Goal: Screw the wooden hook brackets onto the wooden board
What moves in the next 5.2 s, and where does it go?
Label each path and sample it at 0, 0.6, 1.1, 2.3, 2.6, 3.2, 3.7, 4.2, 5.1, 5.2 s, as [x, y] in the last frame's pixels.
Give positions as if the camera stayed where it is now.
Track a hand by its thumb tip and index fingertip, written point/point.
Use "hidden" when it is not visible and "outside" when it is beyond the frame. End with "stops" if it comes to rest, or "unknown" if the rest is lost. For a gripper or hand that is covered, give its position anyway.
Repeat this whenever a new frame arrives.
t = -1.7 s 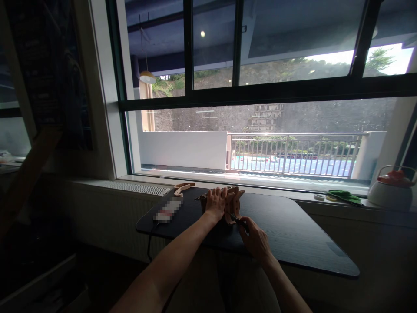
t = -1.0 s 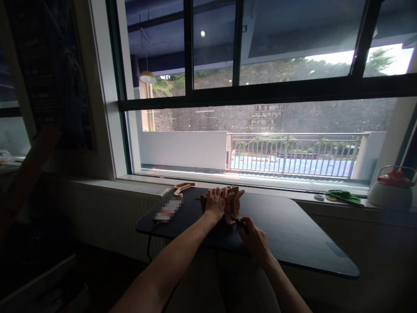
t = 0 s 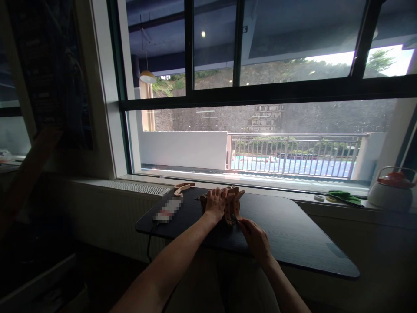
black-handled screwdriver: [240, 223] [243, 221] [243, 223] [242, 223] [240, 223] [240, 218] [239, 215] [239, 216] [239, 204] [238, 201]
left hand: [224, 207]/[226, 188] [225, 208]/[227, 188] [225, 207]/[227, 188] [224, 209]/[227, 188] [224, 208]/[227, 188] [228, 206]/[232, 188] [228, 206]/[233, 194] [227, 207]/[232, 193] [229, 199]/[232, 196] [227, 200]/[230, 198]
right hand: [242, 225]/[240, 223] [244, 225]/[243, 219] [243, 226]/[241, 218] [244, 225]/[241, 219] [243, 225]/[242, 220] [246, 222]/[238, 218] [242, 217]/[238, 216] [242, 221]/[238, 217] [238, 208]/[239, 206] [234, 203]/[237, 202]

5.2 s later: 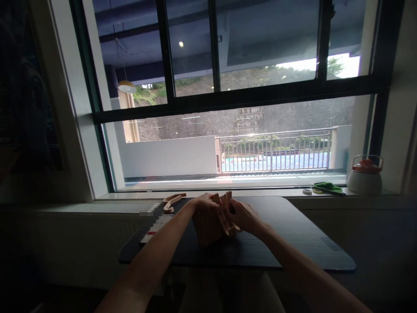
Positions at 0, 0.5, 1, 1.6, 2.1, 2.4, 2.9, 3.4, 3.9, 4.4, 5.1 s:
wooden board with hook brackets: [213, 223] [216, 231] [217, 234] [217, 236] [217, 236] [212, 238] [213, 235] [226, 243] [229, 240] [232, 242] [231, 243]
black-handled screwdriver: [231, 209] [219, 212] [217, 214] [219, 216] [229, 211] [218, 216] [227, 209] [240, 227] [236, 222] [243, 219] [235, 226]
left hand: [220, 208]/[223, 205] [207, 211]/[211, 209] [219, 226]/[224, 228] [223, 233]/[223, 228] [216, 226]/[217, 213] [211, 222]/[216, 221] [208, 217]/[207, 213] [198, 208]/[199, 209] [219, 223]/[218, 217] stops
right hand: [227, 211]/[230, 209] [215, 206]/[219, 204] [213, 212]/[216, 208] [210, 207]/[213, 201] [231, 210]/[230, 214] [216, 220]/[213, 219] [225, 211]/[227, 216] [240, 228]/[238, 224] [235, 222]/[232, 219] [238, 220]/[236, 216] [229, 225]/[224, 222]

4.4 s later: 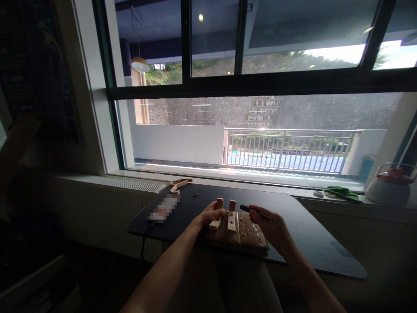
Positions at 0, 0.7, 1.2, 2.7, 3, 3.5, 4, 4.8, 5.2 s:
wooden board with hook brackets: [237, 231] [237, 232] [237, 232] [220, 218] [221, 218] [220, 218] [221, 220] [222, 220] [224, 221]
black-handled screwdriver: [253, 211] [244, 217] [247, 212] [231, 203] [231, 195] [225, 206] [232, 206] [241, 220] [230, 198]
left hand: [228, 212]/[225, 206] [228, 213]/[225, 207] [227, 212]/[226, 207] [218, 231]/[218, 215] [222, 230]/[223, 218] [224, 231]/[223, 217] [221, 234]/[224, 226] [222, 237]/[222, 237] [228, 236]/[225, 214]
right hand: [248, 212]/[245, 207] [238, 215]/[233, 211] [246, 213]/[241, 209] [236, 203]/[232, 203] [234, 198]/[228, 195] [224, 207]/[220, 207] [234, 205]/[232, 209] [244, 223]/[246, 229] [228, 199]/[228, 200]

